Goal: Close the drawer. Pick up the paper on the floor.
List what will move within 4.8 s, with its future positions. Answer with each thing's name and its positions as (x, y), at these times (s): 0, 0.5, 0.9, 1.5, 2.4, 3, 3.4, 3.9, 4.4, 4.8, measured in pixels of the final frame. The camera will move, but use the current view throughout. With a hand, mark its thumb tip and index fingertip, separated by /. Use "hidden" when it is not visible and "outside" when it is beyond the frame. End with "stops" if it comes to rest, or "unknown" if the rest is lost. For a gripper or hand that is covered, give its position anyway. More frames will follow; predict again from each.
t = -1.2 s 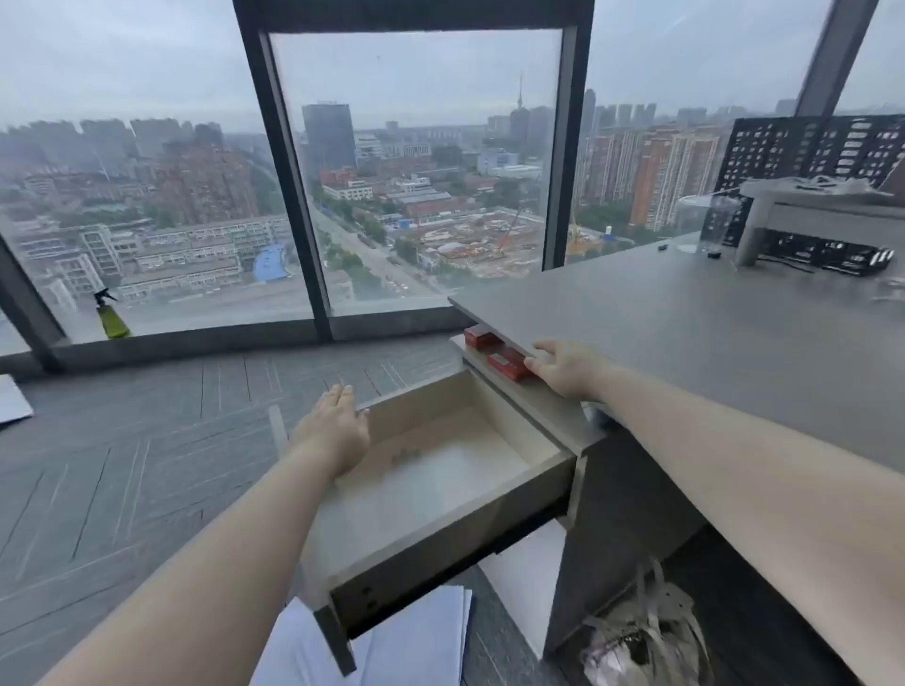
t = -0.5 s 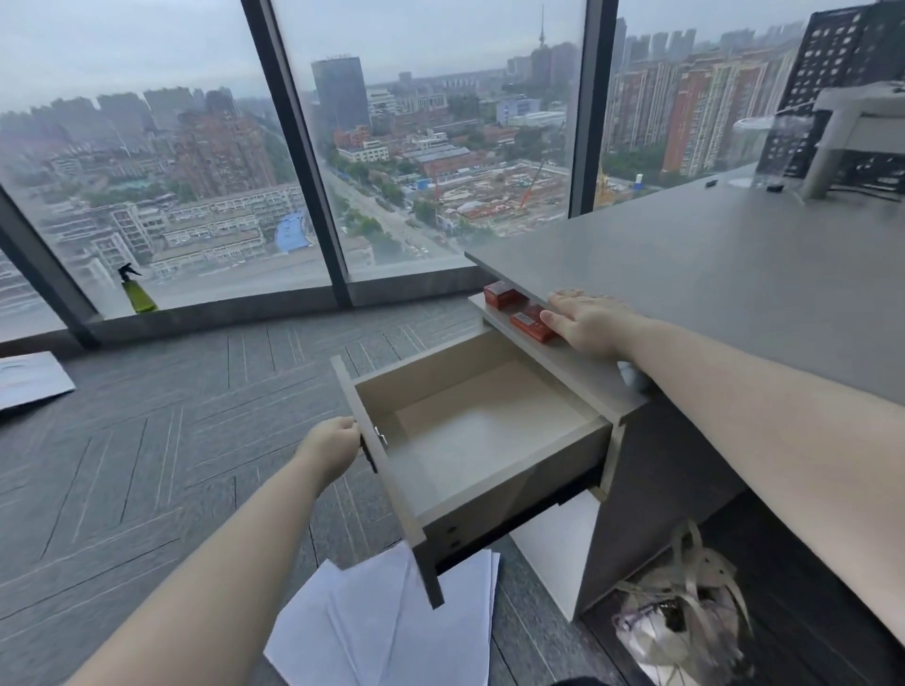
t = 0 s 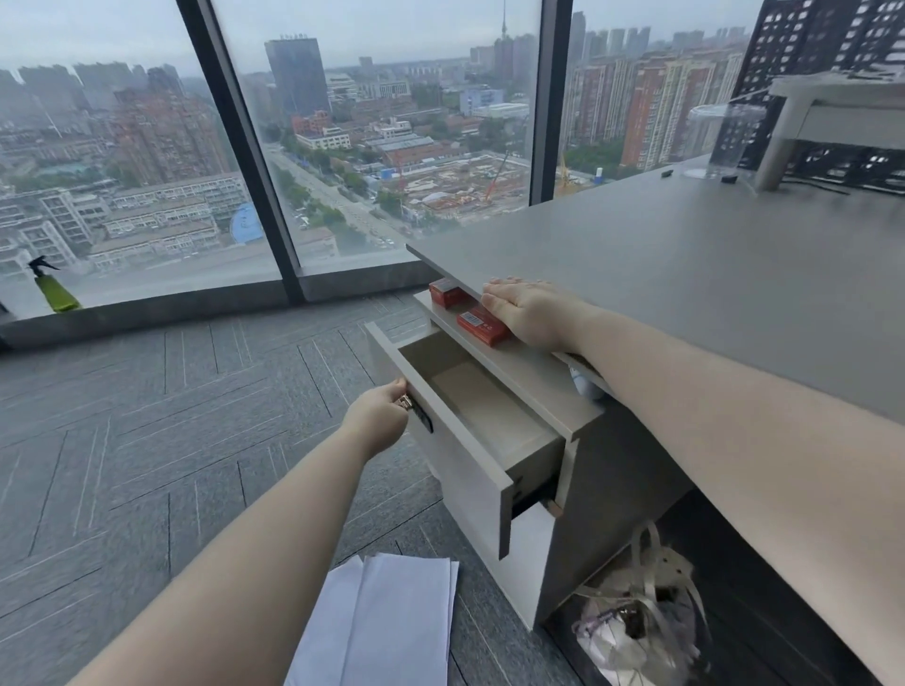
beige cabinet drawer with lock: (455, 417) (486, 399) (485, 399) (472, 386) stops
stack of white paper sheets: (375, 625) (375, 625) (375, 625) (375, 625) (375, 625) (375, 625) (375, 625) (375, 625) (347, 651) (366, 640)
left hand: (385, 414)/(403, 378) (443, 390)/(457, 355) (449, 385)/(454, 358) (449, 378)/(450, 384) (456, 367)/(450, 380) (362, 462)/(354, 464) (321, 602)/(321, 604) (309, 675)/(273, 665) outside (311, 684)/(290, 674)
right hand: (483, 297)/(482, 282) (482, 290)/(477, 280) (479, 291)/(484, 297) (472, 290)/(476, 297) (474, 303)/(486, 297) (394, 407)/(391, 390) (396, 555)/(402, 553) (423, 614)/(437, 594) (428, 626)/(457, 610) (441, 613)/(441, 612)

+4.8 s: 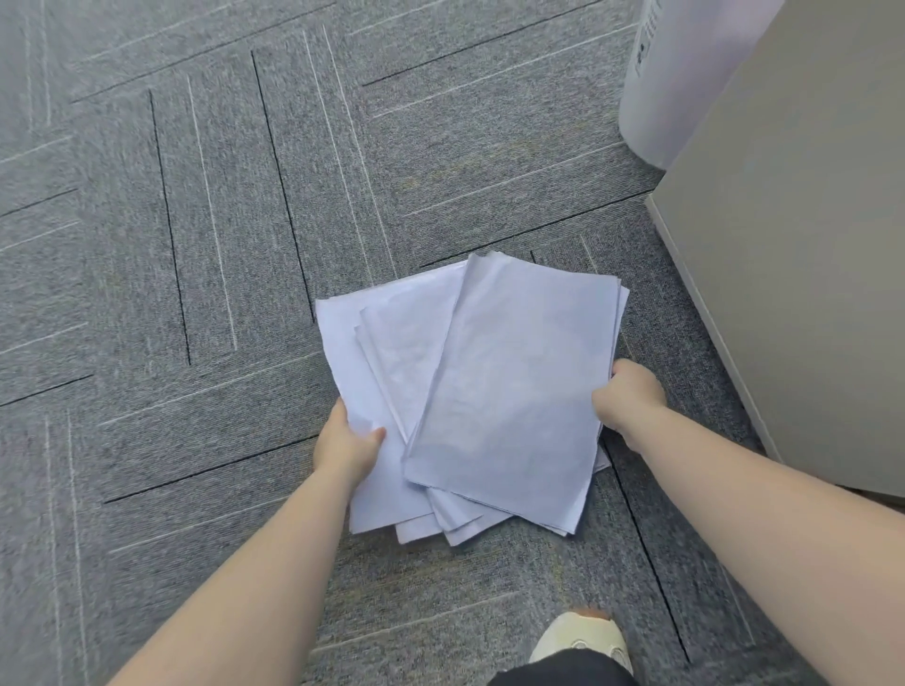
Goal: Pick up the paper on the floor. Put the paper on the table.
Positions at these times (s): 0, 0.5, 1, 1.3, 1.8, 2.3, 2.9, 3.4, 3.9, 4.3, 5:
stack of white paper sheets: (470, 396) (499, 407) (518, 340) (506, 92) hidden hidden hidden hidden hidden hidden hidden
left hand: (380, 426)/(350, 400) (442, 382)/(397, 384) (468, 367)/(460, 341) (415, 161)/(405, 118) unknown
right hand: (608, 392)/(602, 386) (566, 390)/(611, 351) (578, 378)/(605, 346) (611, 152)/(640, 112) unknown

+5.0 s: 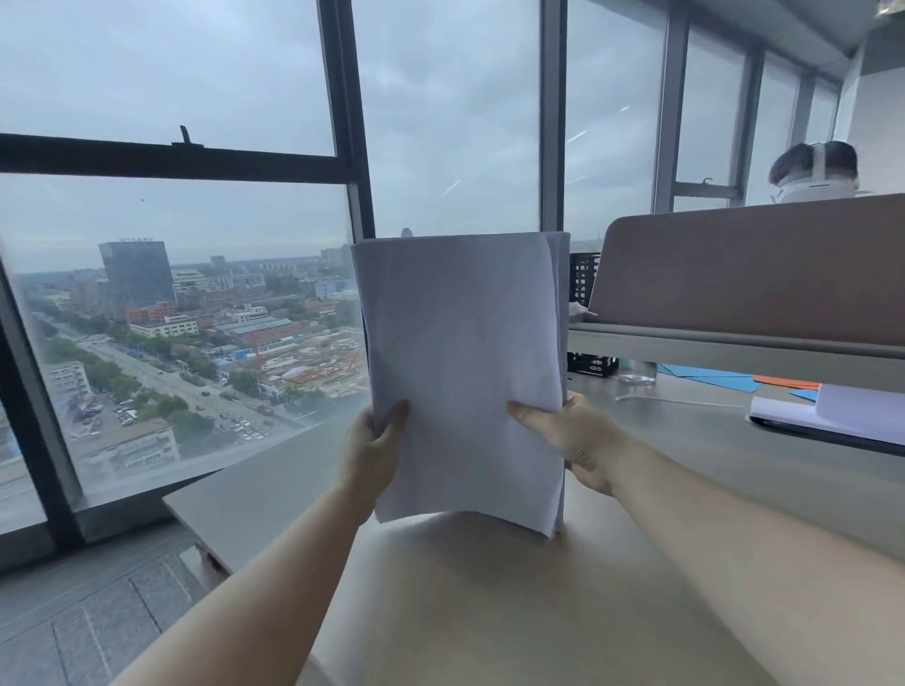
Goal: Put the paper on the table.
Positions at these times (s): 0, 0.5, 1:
stack of white paper sheets: (464, 382) (501, 444) (499, 467)
left hand: (406, 400)/(411, 414) (415, 443)/(400, 472) (416, 439)/(404, 458)
right hand: (505, 409)/(506, 401) (545, 455)/(544, 452) (541, 457)/(542, 457)

